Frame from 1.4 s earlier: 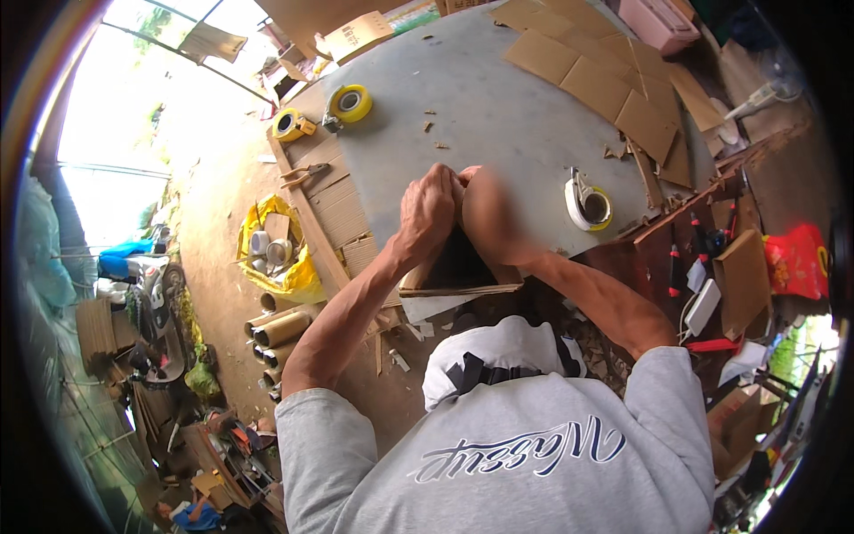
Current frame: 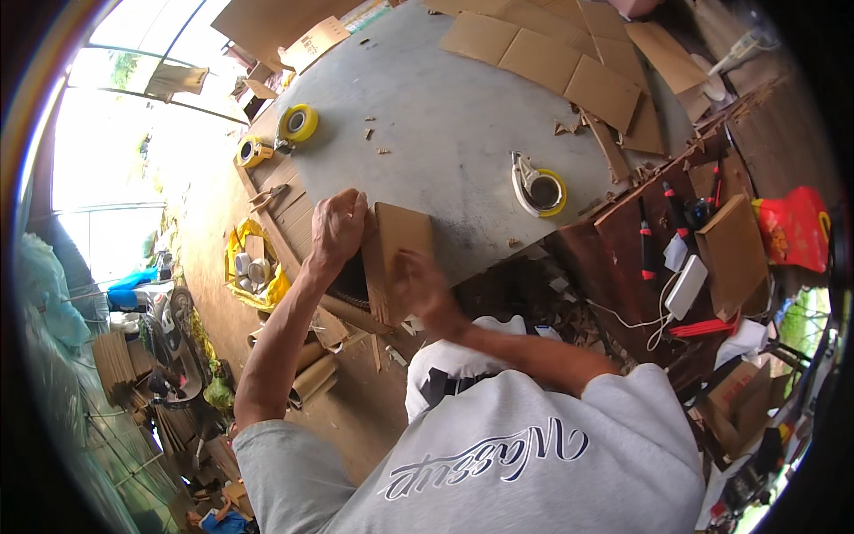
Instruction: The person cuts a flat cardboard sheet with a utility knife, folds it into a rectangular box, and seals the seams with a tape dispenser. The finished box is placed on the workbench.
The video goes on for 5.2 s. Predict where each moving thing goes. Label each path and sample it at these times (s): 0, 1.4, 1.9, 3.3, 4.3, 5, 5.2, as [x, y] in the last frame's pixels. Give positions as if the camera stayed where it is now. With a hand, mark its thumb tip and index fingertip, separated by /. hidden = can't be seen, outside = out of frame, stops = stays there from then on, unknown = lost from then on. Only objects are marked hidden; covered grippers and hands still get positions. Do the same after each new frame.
triangular cardboard box: [383, 264] [357, 278] [345, 282] [391, 276] [367, 262] [385, 261] [382, 262]
white tape dispenser with yellow roll: [538, 188] [453, 226] [432, 228] [431, 297] [419, 281] [466, 335] [464, 319]
left hand: [364, 195]/[357, 210] [380, 215]/[394, 180] [369, 212]/[380, 217] [377, 233]/[373, 238] [389, 298]/[336, 250] [396, 283]/[353, 247] [395, 284]/[351, 249]
right hand: [399, 290]/[404, 254] [442, 266]/[456, 236] [427, 271]/[446, 235] [418, 298]/[436, 301] [421, 272]/[434, 280] [477, 329]/[477, 335] [475, 311]/[468, 311]

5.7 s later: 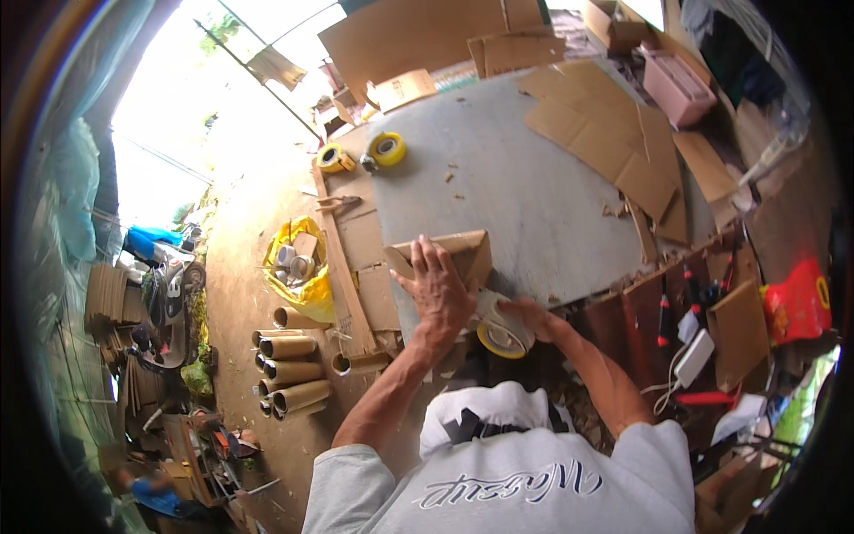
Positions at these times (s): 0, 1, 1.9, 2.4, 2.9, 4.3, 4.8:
triangular cardboard box: [448, 267] [457, 255] [431, 245] [438, 256] [438, 256] [438, 256] [431, 249]
white tape dispenser with yellow roll: [502, 326] [520, 318] [571, 317] [500, 245] [470, 220] [478, 272] [473, 266]
left hand: [472, 283]/[437, 246] [467, 265]/[448, 231] [450, 280]/[471, 273] [454, 190]/[467, 175] [442, 168]/[450, 186] [421, 232]/[417, 231] [438, 279]/[422, 215]
right hand: [530, 306]/[502, 305] [511, 295]/[509, 308] [577, 309]/[580, 324] [506, 254]/[519, 250] [472, 219]/[485, 228] [485, 254]/[482, 282] [482, 245]/[477, 270]

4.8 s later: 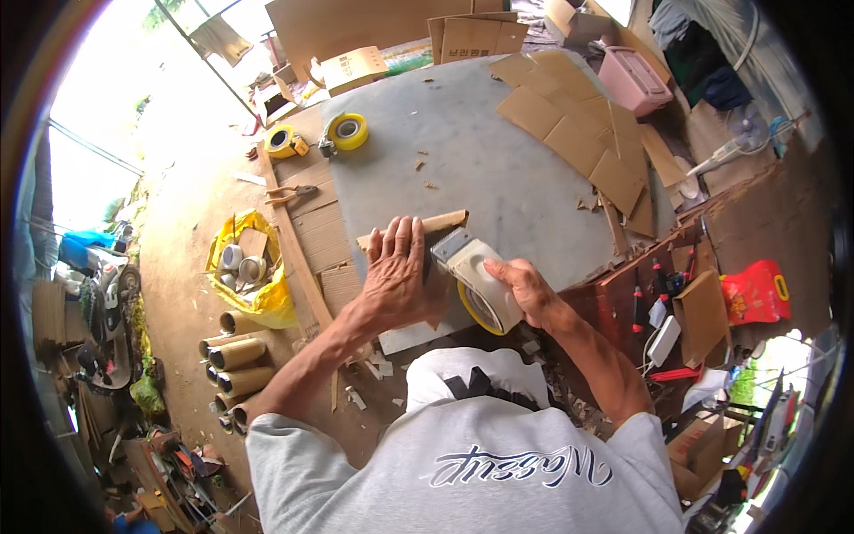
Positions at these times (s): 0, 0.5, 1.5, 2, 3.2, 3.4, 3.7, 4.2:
triangular cardboard box: [420, 260] [429, 260] [438, 259] [440, 263] [423, 258] [420, 259] [423, 261] [416, 263]
white tape dispenser with yellow roll: [478, 280] [489, 316] [448, 328] [454, 332] [496, 314] [485, 342] [523, 326] [547, 286]
left hand: [436, 295]/[413, 223] [443, 285]/[422, 226] [462, 275]/[416, 211] [450, 270]/[425, 213] [457, 258]/[469, 223] [457, 264]/[471, 229] [470, 255]/[475, 213] [429, 331]/[449, 327]
right hand: [489, 259]/[479, 283] [505, 305]/[493, 325] [464, 314]/[446, 327] [470, 321]/[450, 330] [471, 313]/[474, 308] [468, 333]/[473, 328] [525, 312]/[526, 323] [566, 296]/[563, 294]

